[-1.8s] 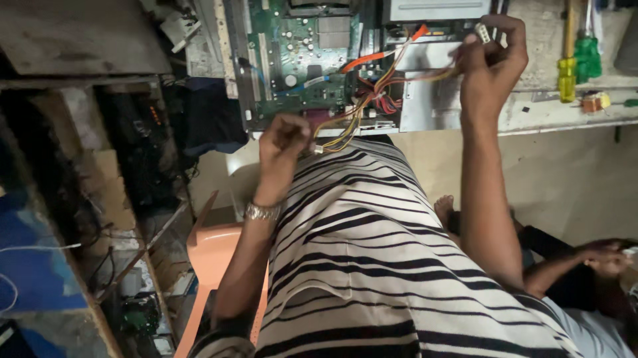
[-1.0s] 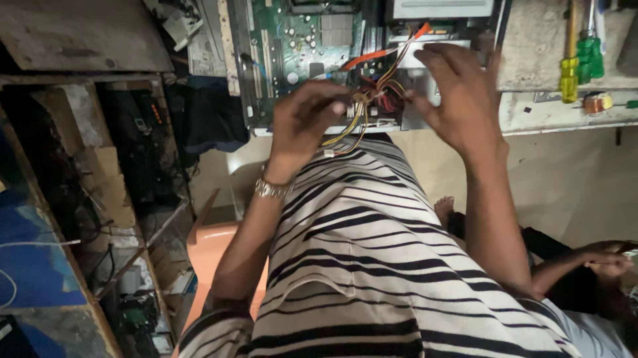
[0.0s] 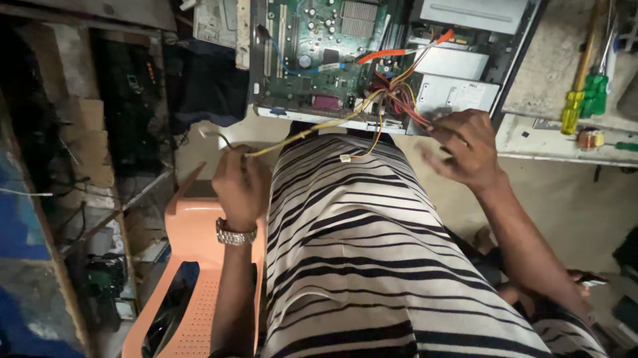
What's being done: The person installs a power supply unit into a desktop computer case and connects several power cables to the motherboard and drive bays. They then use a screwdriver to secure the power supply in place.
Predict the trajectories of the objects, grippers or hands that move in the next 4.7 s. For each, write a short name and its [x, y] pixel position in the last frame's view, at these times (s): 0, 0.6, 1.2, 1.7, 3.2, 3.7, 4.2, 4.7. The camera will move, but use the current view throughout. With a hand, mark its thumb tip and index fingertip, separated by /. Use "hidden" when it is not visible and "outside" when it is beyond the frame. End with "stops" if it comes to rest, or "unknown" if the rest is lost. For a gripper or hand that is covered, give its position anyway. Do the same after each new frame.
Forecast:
yellow and black power cable with white connector: [294, 137] [342, 181] [471, 156] [482, 183] [474, 194] [469, 187] [413, 197] [411, 195]
left hand: [253, 159]/[250, 150] [347, 199]/[352, 185] [361, 165]/[362, 148] [383, 177]/[406, 149] [389, 185]/[399, 173] [390, 182]/[401, 173] [386, 181]/[395, 181] [374, 190]/[385, 182]
right hand: [425, 139]/[430, 130] [349, 153]/[349, 127] [541, 106]/[571, 72] [581, 166]/[597, 147] [588, 204]/[576, 197] [576, 186]/[576, 172] [496, 171]/[478, 150] [444, 127]/[438, 122]

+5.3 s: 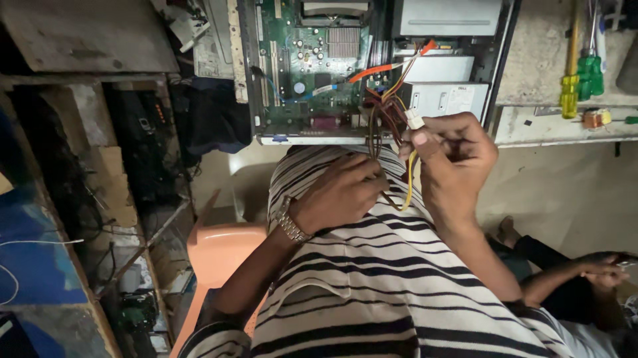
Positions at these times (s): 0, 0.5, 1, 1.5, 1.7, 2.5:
yellow and black power cable with white connector: [407, 202] [413, 206] [415, 224] [410, 231] [433, 205] [381, 177]
left hand: [374, 197]/[384, 188] [370, 195]/[378, 189] [368, 197]/[378, 189] [368, 197]/[381, 187] [373, 195]/[376, 187] [403, 126]/[425, 108]
right hand: [418, 133]/[429, 128] [425, 140]/[418, 125] [456, 163]/[437, 162] [456, 187]/[435, 186] [508, 180]/[496, 178] [446, 107]/[430, 102]

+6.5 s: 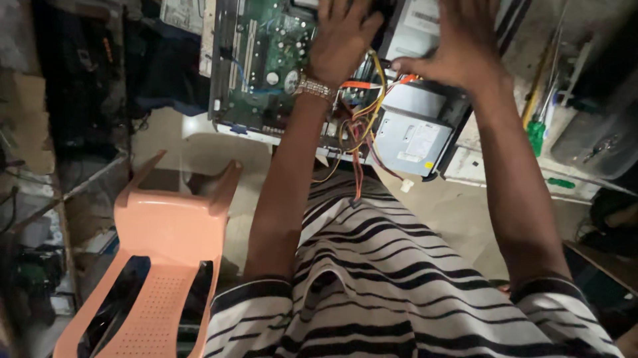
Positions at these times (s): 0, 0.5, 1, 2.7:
yellow and black power cable with white connector: [381, 85] [376, 90] [414, 114] [470, 70]
left hand: [368, 33]/[377, 15] [371, 51]/[378, 27] [364, 64]/[372, 40] [430, 96]/[429, 92]
right hand: [404, 72]/outside [396, 82]/[415, 20] [378, 81]/[384, 64] outside

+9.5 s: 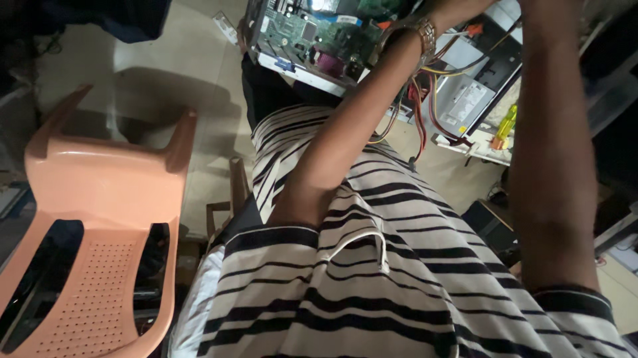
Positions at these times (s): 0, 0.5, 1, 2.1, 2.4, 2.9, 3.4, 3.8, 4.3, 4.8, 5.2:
yellow and black power cable with white connector: hidden hidden [458, 45] [472, 19] stops
thin orange power cable with small white connector: [387, 129] [387, 129] [387, 129] [382, 128] [384, 118] [403, 97] [421, 103] [426, 37] [406, 2] [381, 90] [365, 142]

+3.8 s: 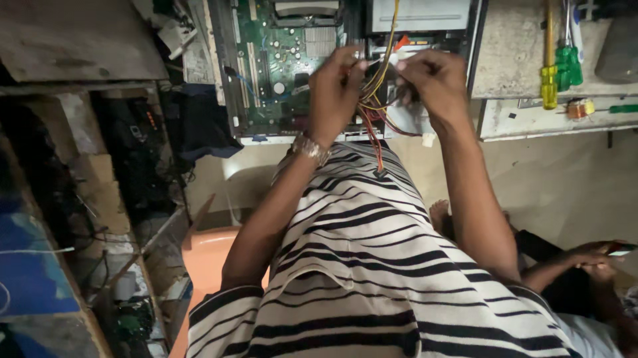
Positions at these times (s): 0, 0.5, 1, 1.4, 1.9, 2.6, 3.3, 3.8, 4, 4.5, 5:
thin orange power cable with small white connector: [377, 65] [335, 54] [321, 126] [340, 168] [341, 168] [349, 56] [301, 56] [297, 73] [298, 76] [304, 81] [301, 83]
left hand: [364, 67]/[363, 47] [313, 56]/[309, 53] [297, 151]/[297, 141] [335, 182]/[331, 172] [338, 180]/[332, 171] [257, 110]/[247, 96] [276, 116]/[268, 98] [278, 128]/[279, 111] [277, 127]/[278, 116] [277, 122]/[278, 109] [277, 121]/[278, 110]
right hand: [398, 67]/[401, 71] [409, 54]/[405, 43] [365, 144]/[358, 130] [357, 179]/[341, 166] [357, 178]/[348, 169] [357, 62]/[357, 57] [314, 62]/[307, 54] [312, 79]/[308, 75] [313, 83]/[311, 78] [316, 103]/[313, 87] [313, 97]/[305, 83]

